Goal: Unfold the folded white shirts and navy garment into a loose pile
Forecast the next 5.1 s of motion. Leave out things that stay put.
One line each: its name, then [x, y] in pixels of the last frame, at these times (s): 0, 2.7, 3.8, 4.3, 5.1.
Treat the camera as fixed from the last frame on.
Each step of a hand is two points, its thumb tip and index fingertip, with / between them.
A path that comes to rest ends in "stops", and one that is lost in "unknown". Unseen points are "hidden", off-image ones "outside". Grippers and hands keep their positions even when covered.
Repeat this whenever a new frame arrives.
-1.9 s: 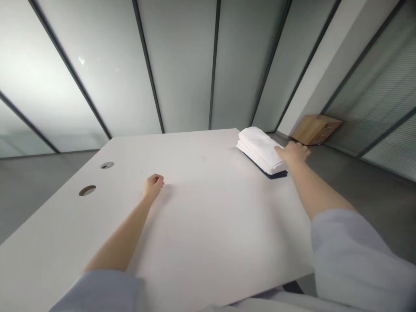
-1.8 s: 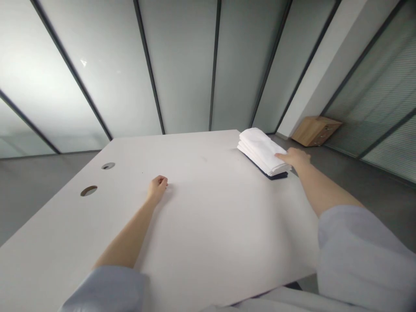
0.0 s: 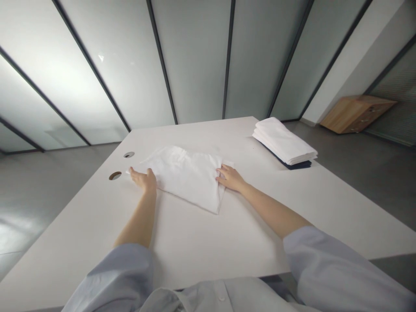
white shirt: [185, 176] [188, 186] [115, 186] [109, 192] [109, 192]
white shirt: [284, 140] [284, 140] [284, 140] [284, 140] [203, 162]
left hand: [150, 168]/[138, 164] [193, 179]/[193, 163] [139, 182]/[133, 179] [182, 178]/[182, 173] [198, 172]/[192, 164]
right hand: [218, 176]/[216, 170] [183, 223]/[174, 202] [237, 169]/[237, 172] [289, 139]/[293, 137] [211, 178]/[206, 172]

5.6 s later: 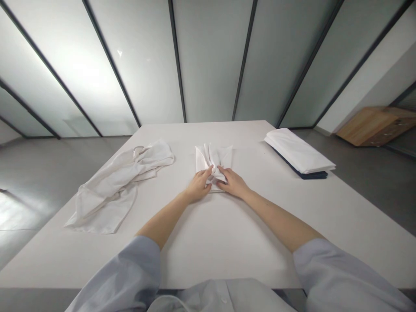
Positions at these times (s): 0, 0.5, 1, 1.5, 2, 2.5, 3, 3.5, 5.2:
white shirt: [214, 165] [217, 165] [208, 165] [209, 161] [204, 163] [206, 167] [210, 166] [209, 166] [214, 170]
left hand: [210, 184]/[213, 165] [200, 176]/[201, 172] [174, 163]/[175, 160] [198, 176]/[198, 172] [208, 177]/[208, 174] [209, 182]/[212, 183] [185, 170]/[184, 164] [204, 178]/[200, 173] [186, 156]/[186, 157]
right hand: [219, 182]/[217, 167] [238, 167]/[237, 159] [241, 168]/[238, 167] [238, 169]/[237, 164] [212, 190]/[207, 190] [236, 165]/[234, 164] [235, 172]/[244, 168] [236, 174]/[232, 166] [237, 165]/[240, 167]

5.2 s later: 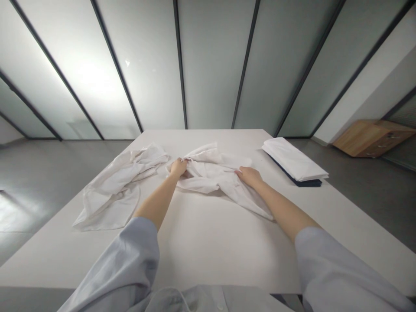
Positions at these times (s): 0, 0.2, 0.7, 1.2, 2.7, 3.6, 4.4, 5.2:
white shirt: [213, 175] [210, 168] [212, 178] [195, 167] [128, 166] stops
white shirt: [294, 159] [294, 159] [294, 159] [294, 159] [288, 157] [209, 158] [209, 161] [214, 170]
left hand: [187, 161]/[186, 162] [173, 163]/[173, 163] [202, 185]/[212, 167] [186, 168]/[187, 162] [202, 178]/[202, 175] [206, 181]/[207, 173] [185, 163]/[189, 164] [189, 170]/[187, 168]
right hand: [235, 172]/[238, 174] [253, 164]/[255, 167] [211, 177]/[214, 178] [251, 168]/[250, 172] [299, 163]/[307, 163] [214, 182]/[210, 175] [222, 175]/[220, 174] [225, 177]/[227, 176]

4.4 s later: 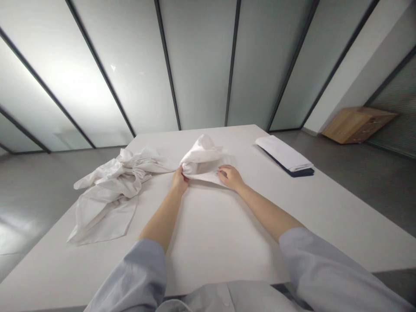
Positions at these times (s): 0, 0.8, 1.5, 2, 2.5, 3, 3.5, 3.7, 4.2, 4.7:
white shirt: [205, 161] [210, 169] [211, 169] [210, 168] [212, 166] [211, 172] [202, 172] [205, 174] [207, 179] [210, 181]
left hand: [181, 165]/[185, 166] [185, 172]/[183, 169] [207, 180]/[197, 172] [201, 180]/[195, 173] [202, 179]/[194, 169] [193, 167]/[195, 164] [162, 166]/[164, 166] [169, 171]/[162, 161] [207, 186]/[201, 160] [201, 177]/[199, 174]
right hand: [219, 173]/[216, 173] [221, 175]/[224, 174] [223, 174]/[228, 170] [231, 164]/[233, 161] [237, 146]/[236, 145] [201, 171]/[199, 176] [226, 169]/[227, 168] [234, 165]/[239, 163] [208, 176]/[206, 179] [243, 155]/[240, 159]

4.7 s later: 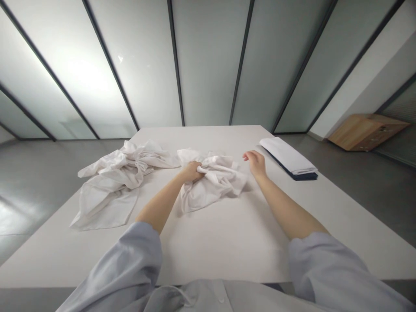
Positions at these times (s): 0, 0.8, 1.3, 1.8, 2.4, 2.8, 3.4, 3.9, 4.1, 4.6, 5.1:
white shirt: [211, 179] [131, 167] stops
white shirt: [288, 155] [288, 155] [283, 155] [251, 159] [208, 165] [208, 165] [205, 165] [205, 169] [200, 165] [212, 162] [214, 165]
left hand: [202, 174]/[201, 171] [133, 168]/[134, 159] [185, 168]/[188, 161] [204, 181]/[208, 177] [214, 187]/[209, 176] [209, 187]/[206, 178] [214, 187]/[210, 169] [196, 171]/[200, 173] [175, 164]/[180, 165] [187, 171]/[182, 162] [197, 178]/[196, 172]
right hand: [247, 154]/[243, 158] [281, 154]/[278, 156] [299, 166]/[304, 164] unknown

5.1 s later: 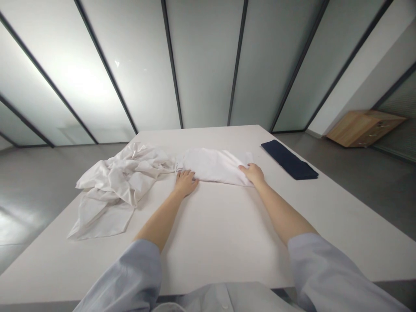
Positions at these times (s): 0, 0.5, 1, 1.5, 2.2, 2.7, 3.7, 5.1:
white shirt: [213, 166] [213, 170] [213, 173] [209, 174] [219, 168] [216, 178] hidden [126, 167]
folded navy garment: [289, 160] [289, 160] [289, 160] [289, 160] [289, 160] [289, 160] [289, 160] [221, 163]
left hand: [196, 180]/[196, 174] [200, 177]/[196, 163] [196, 182]/[204, 182] [181, 173]/[186, 171] [191, 174]/[187, 178] [206, 188]/[209, 179] unknown
right hand: [242, 167]/[246, 166] [211, 193]/[208, 198] [225, 179]/[219, 174] [220, 178]/[216, 173] [240, 165]/[238, 167] [210, 178]/[209, 181] [253, 164]/[253, 167] [216, 174]/[217, 178]

